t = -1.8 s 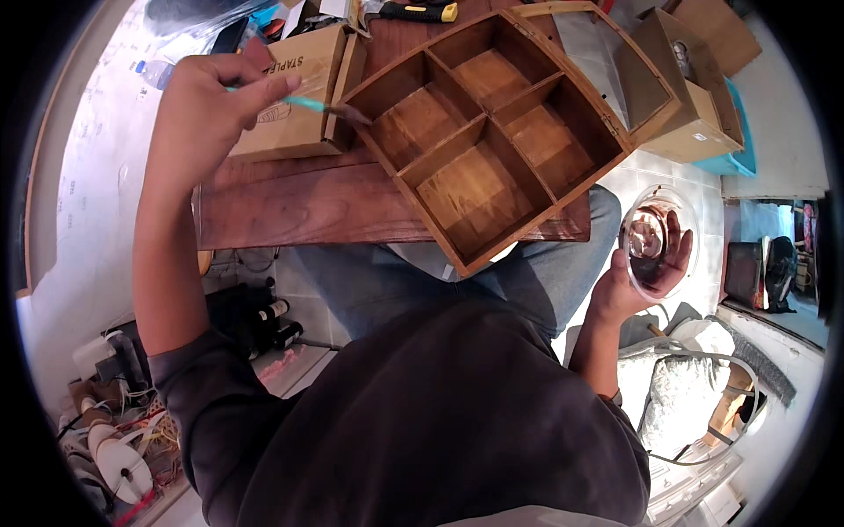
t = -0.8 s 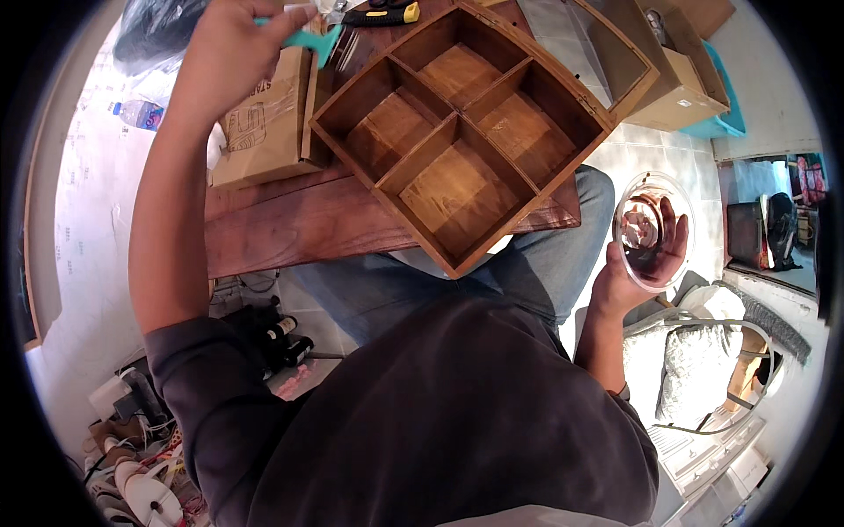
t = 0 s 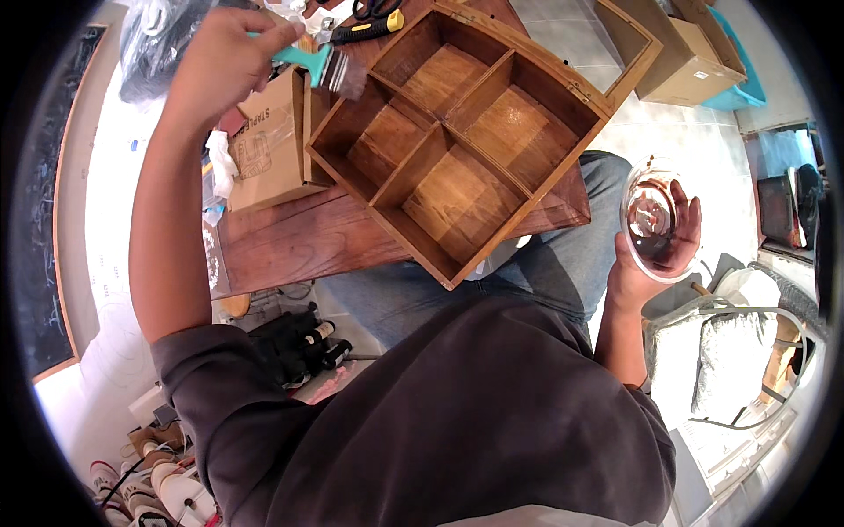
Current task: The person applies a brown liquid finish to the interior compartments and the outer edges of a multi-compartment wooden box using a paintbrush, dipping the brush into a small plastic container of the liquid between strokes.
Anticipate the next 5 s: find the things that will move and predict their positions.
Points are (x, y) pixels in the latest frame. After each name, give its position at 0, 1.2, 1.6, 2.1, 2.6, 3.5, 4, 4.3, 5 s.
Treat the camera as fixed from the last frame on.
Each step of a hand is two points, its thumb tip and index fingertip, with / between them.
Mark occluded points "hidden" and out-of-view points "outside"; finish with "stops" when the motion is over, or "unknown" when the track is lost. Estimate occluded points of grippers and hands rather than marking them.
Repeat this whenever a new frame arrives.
teal-handled paintbrush: (314, 63) (382, 244) (411, 248) (360, 146) (342, 156) (385, 199) (351, 212) (431, 134) (490, 165)
clear plastic container of brown finish: (657, 224) (598, 277) (576, 285) (565, 286) (580, 285) (597, 284) (603, 282) (606, 288) (613, 284)
left hand: (291, 31)/(272, 61) (343, 197)/(326, 223) (374, 205)/(358, 226) (322, 107)/(314, 134) (309, 136)/(313, 142) (371, 211)/(380, 198) (334, 220)/(339, 205) (384, 108)/(392, 101) (459, 128)/(462, 122)
right hand: (611, 229)/(695, 200) (550, 305)/(647, 242) (530, 312)/(617, 251) (522, 316)/(603, 253) (534, 314)/(615, 256) (556, 310)/(631, 259) (564, 304)/(635, 256) (567, 311)/(637, 262) (575, 305)/(644, 260)

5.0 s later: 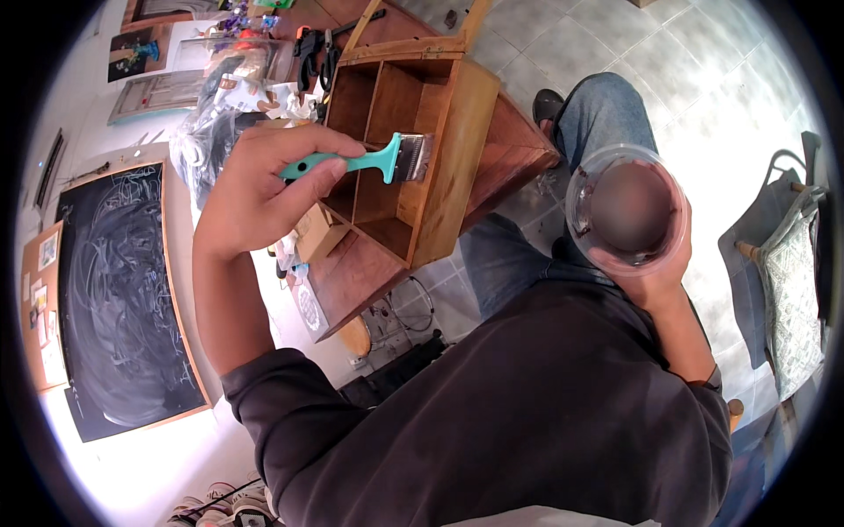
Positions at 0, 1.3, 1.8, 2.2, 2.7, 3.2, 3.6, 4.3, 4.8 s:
teal-handled paintbrush: (384, 159) (319, 111) (328, 69) (333, 71) (310, 88) (281, 141) (310, 212) (287, 205) (286, 176)
clear plastic container of brown finish: (626, 209) (630, 212) (634, 214) (631, 210) (628, 204) (621, 198) (591, 177) (573, 102) (574, 94)
flat Staples cardboard box: (318, 232) (318, 232) (318, 232) (318, 232) (318, 232) (318, 232) (318, 232) (283, 218) (291, 188)
left hand: (331, 154)/(341, 146) (291, 105)/(304, 103) (296, 72)/(308, 75) (293, 68)/(310, 67) (279, 94)/(289, 91) (257, 139)/(261, 137) (275, 212)/(284, 207) (350, 217)/(310, 210) (336, 190)/(309, 185)
right hand: (591, 251)/(653, 163) (597, 252)/(658, 169) (598, 249)/(661, 167) (596, 247)/(659, 164) (595, 246)/(655, 158) (590, 238)/(650, 153) (565, 230)/(611, 124) (550, 153)/(596, 42) (544, 137)/(591, 31)

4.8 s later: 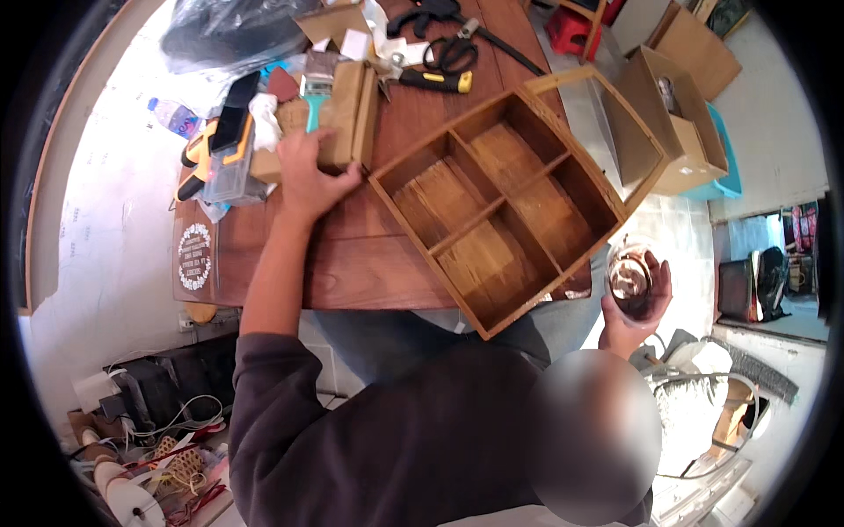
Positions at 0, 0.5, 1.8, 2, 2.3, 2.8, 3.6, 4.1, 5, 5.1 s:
teal-handled paintbrush: (315, 99) (327, 218) (446, 238) (459, 249) (473, 285) (476, 273) (481, 274) (511, 323) (394, 173) (398, 182)
clear plastic container of brown finish: (633, 281) (647, 275) (658, 274) (659, 271) (643, 279) (649, 277) (645, 283) (653, 287) stops
left hand: (352, 161)/(333, 132) (282, 242)/(284, 226) (404, 279)/(432, 245) (418, 303)/(454, 255) (444, 331)/(471, 286) (453, 306)/(468, 282) (463, 297)/(478, 278) (495, 345)/(503, 323) (365, 168)/(380, 163) (365, 173)/(384, 165)
right hand: (602, 289)/(663, 259) (612, 285)/(673, 253) (630, 273)/(680, 259) (637, 272)/(671, 268) (629, 275)/(657, 272) (632, 275)/(660, 271) (630, 281)/(659, 275) stops

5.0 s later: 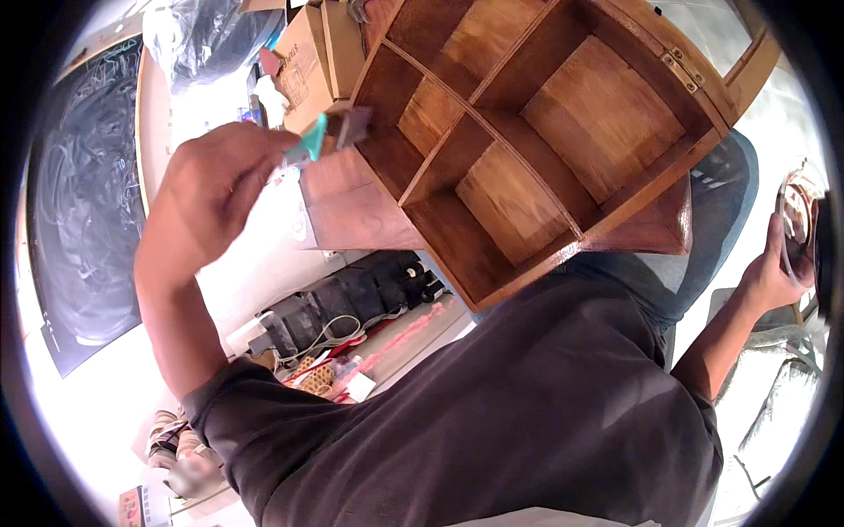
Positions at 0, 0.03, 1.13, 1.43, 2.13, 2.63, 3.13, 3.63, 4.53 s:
teal-handled paintbrush: (313, 140) (320, 146) (354, 145) (339, 131) (369, 179) (326, 109) (370, 10) outside outside
clear plastic container of brown finish: (799, 229) (798, 229) (794, 226) (793, 228) (800, 229) (800, 237) (799, 251) (801, 259) (815, 295)
left hand: (270, 162)/(288, 144) (272, 167)/(290, 145) (308, 155)/(330, 143) (305, 135)/(315, 124) (329, 168)/(346, 165) (282, 133)/(302, 110) (313, 22)/outside outside outside
right hand: (775, 214)/(809, 217) (774, 214)/(808, 217) (780, 224)/(786, 228) (778, 226)/(785, 228) (783, 226)/(792, 226) (785, 227)/(803, 226) (784, 244)/(806, 244) (782, 248)/(812, 255) unknown

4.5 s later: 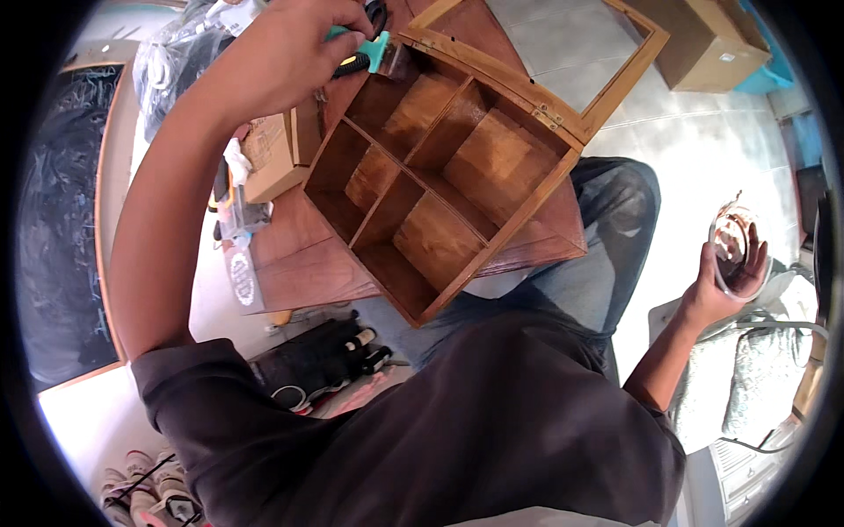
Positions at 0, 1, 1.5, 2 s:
teal-handled paintbrush: (373, 51) (409, 77) (434, 69) (438, 109)
left hand: (358, 35)/(360, 27) (380, 78)/(397, 73) (410, 54)/(413, 52) (415, 101)/(414, 87)

